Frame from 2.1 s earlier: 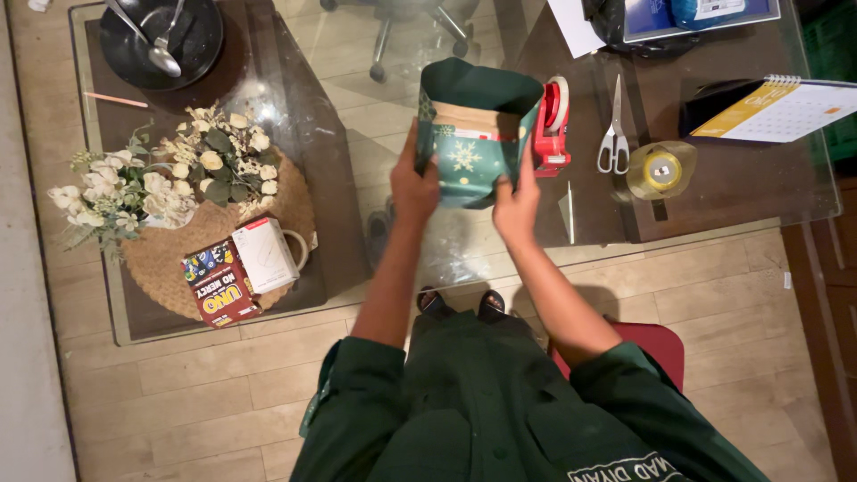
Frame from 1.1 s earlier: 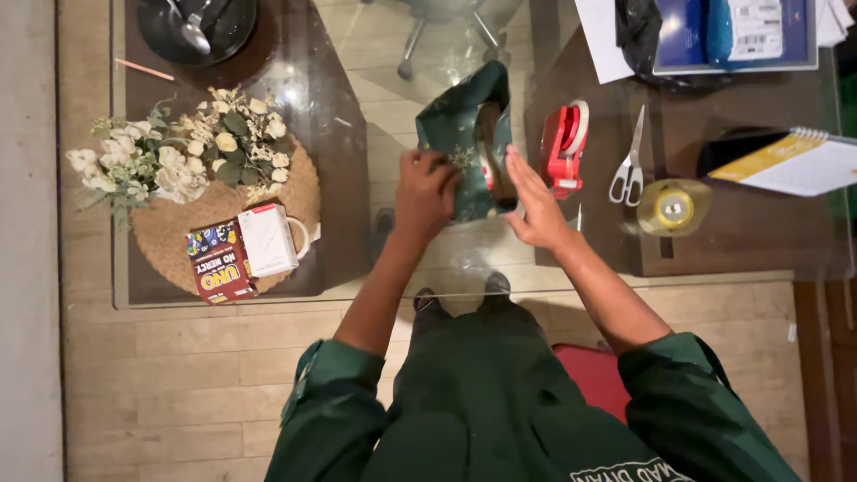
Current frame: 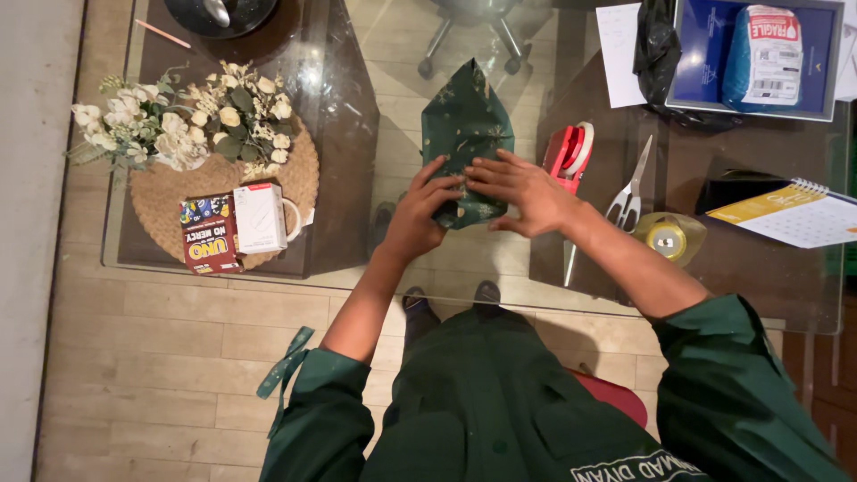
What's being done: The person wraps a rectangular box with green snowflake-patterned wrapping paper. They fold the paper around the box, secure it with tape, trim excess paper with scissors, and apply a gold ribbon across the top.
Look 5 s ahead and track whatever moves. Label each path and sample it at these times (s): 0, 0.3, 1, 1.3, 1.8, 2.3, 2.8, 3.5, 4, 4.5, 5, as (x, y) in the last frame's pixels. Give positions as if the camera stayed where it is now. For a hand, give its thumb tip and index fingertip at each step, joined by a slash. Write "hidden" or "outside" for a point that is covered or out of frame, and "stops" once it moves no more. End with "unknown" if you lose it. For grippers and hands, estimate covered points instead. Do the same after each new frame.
left hand: (451, 215)/(458, 197) (448, 217)/(459, 202) (457, 228)/(476, 207) (466, 230)/(480, 208) (482, 231)/(455, 209) (480, 227)/(475, 225) (465, 229)/(464, 222) (452, 211)/(457, 212) (442, 167)/(417, 122) (454, 186)/(442, 119) (452, 190)/(466, 178)
right hand: (496, 227)/(471, 183) (496, 191)/(469, 156) (502, 175)/(462, 139) (497, 174)/(460, 135) (466, 197)/(455, 128) (465, 190)/(454, 127) (457, 189)/(450, 129) (472, 187)/(450, 143) (485, 170)/(460, 143) (490, 175)/(463, 138) (498, 161)/(474, 145)

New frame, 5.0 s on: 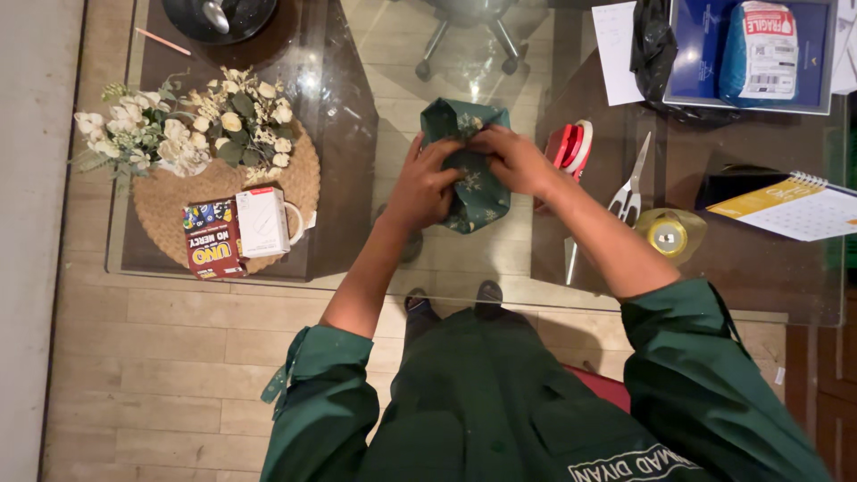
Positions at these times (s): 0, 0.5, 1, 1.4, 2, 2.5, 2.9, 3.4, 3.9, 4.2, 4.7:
box wrapped in green snowflake paper: (467, 165) (475, 167) (472, 164) (471, 163) (474, 163) (478, 164) (480, 164) (478, 162) (479, 165) (477, 161) (487, 159)
left hand: (450, 188)/(464, 176) (459, 193)/(464, 183) (461, 191)/(465, 175) (465, 193)/(468, 171) (460, 186)/(469, 166) (478, 187)/(478, 150) (480, 188)/(480, 150) (480, 189)/(480, 151) (480, 191)/(481, 152) (481, 189)/(481, 156) (467, 196)/(488, 189)
right hand: (494, 159)/(471, 143) (495, 117)/(486, 86) (484, 116)/(475, 92) (480, 98)/(475, 84) (485, 105)/(472, 86) (467, 106)/(476, 96) (472, 107)/(486, 92) (469, 98)/(471, 88) (468, 92)/(461, 80) (497, 163)/(489, 151) (509, 228)/(493, 208)

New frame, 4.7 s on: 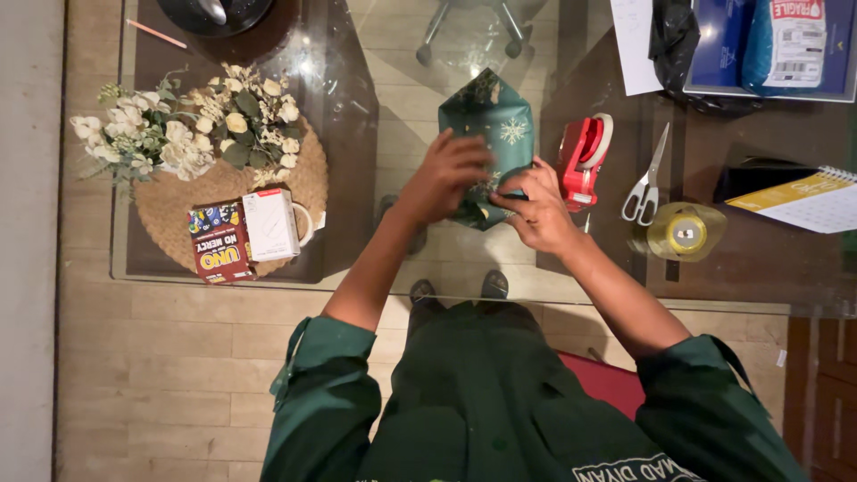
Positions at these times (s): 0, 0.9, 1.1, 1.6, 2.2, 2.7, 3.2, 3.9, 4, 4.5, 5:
left hand: (467, 188)/(488, 181) (476, 215)/(481, 203) (475, 211)/(480, 204) (470, 207)/(472, 201) (477, 208)/(472, 206) (489, 206)/(484, 196) (489, 190)/(478, 191) (480, 184)/(442, 143) (477, 182)/(443, 146) (447, 182)/(438, 154) (443, 198)/(439, 195)
right hand: (510, 219)/(493, 200) (492, 236)/(494, 221) (488, 233)/(492, 222) (491, 224)/(492, 193) (498, 216)/(509, 206) (500, 211)/(516, 205) (501, 209)/(512, 194) (504, 197)/(531, 176) (504, 196)/(542, 170) stops

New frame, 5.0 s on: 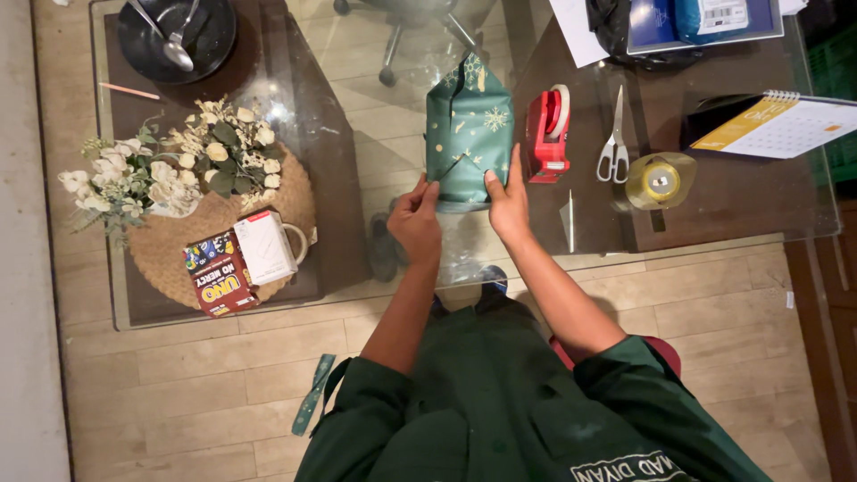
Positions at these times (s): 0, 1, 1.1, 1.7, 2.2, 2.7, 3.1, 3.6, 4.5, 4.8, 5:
box wrapped in green snowflake paper: (469, 135) (447, 140) (448, 140) (448, 148) (442, 149) (446, 151) (447, 154) (446, 157) (446, 157) (444, 159) (441, 163)
left hand: (434, 186)/(429, 184) (446, 187)/(436, 170) (455, 195)/(436, 171) (463, 190)/(453, 153) (468, 178)/(449, 136) (467, 169)/(455, 136) (468, 155)/(462, 151) (456, 154)/(444, 147) (452, 158)/(435, 132) (452, 168)/(438, 140) (457, 170)/(448, 148)
right hand: (490, 173)/(518, 144) (471, 139)/(503, 120) (474, 137)/(505, 125) (490, 143)/(490, 133) (487, 165)/(486, 113) (484, 153)/(482, 116) (470, 160)/(469, 128) (497, 176)/(463, 152) (492, 174)/(452, 144) (479, 173)/(443, 148) (470, 170)/(445, 153)

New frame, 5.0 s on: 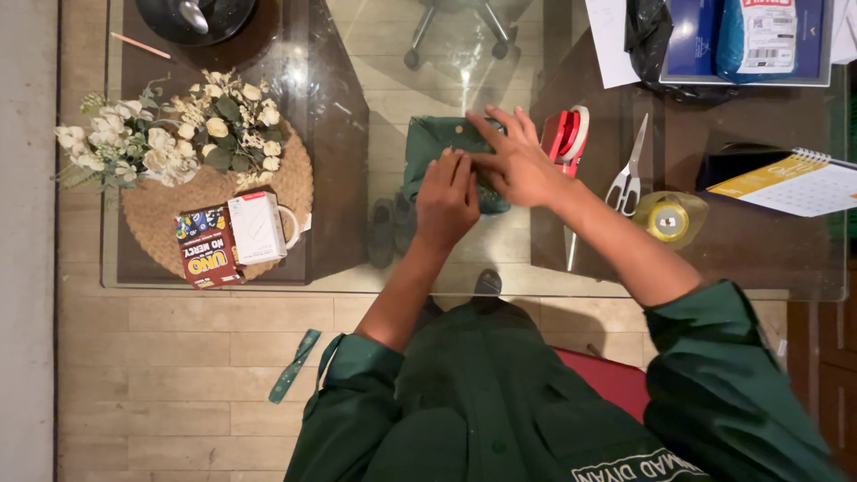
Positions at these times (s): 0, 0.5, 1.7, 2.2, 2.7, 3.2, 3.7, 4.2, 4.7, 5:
box wrapped in green snowflake paper: (457, 165) (468, 179) (494, 172) (501, 171) (501, 170) (508, 169) (509, 170) (508, 170) (495, 168) (491, 167)
strip of clear tape: hidden hidden hidden hidden hidden (558, 195) (559, 202) (546, 208) (515, 154) (497, 151)
left hand: (473, 174)/(467, 151) (475, 205)/(479, 173) (488, 180)/(486, 156) (494, 179)/(494, 157) (492, 175)/(493, 154) (498, 173)/(499, 152) (497, 174)/(500, 154) (498, 176)/(500, 153) (496, 177)/(496, 153) (494, 174)/(489, 131)
right hand: (486, 176)/(462, 154) (487, 176)/(491, 129) (579, 147)/(577, 140) (572, 169)/(568, 172) (574, 171)/(568, 178) (556, 196)/(551, 203) (567, 203)/(559, 216) (545, 200)/(547, 197) (522, 145)/(521, 161) (509, 143)/(508, 156)

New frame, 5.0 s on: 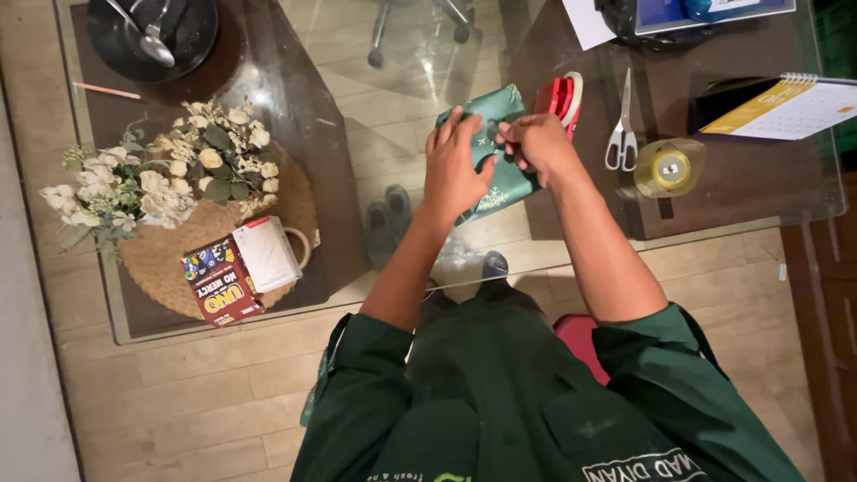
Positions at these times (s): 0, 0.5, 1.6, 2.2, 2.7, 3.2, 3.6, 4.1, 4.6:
strip of clear tape: (490, 135) (491, 148) (491, 153) (492, 149) hidden hidden hidden hidden hidden
left hand: (491, 159)/(480, 116) (487, 162)/(489, 127) (486, 166)/(491, 131) (488, 165)/(492, 131) (490, 168)/(494, 131) (499, 175)/(501, 133) (540, 189)/(541, 160) (560, 191)/(535, 159) (554, 182)/(555, 166)
right hand: (501, 125)/(502, 139) (501, 145)/(495, 149) (495, 164)/(509, 147) (513, 174)/(492, 146) (497, 183)/(500, 142) (510, 195)/(534, 146) (584, 164)/(579, 160) (560, 151)/(556, 157) (571, 162)/(565, 167)

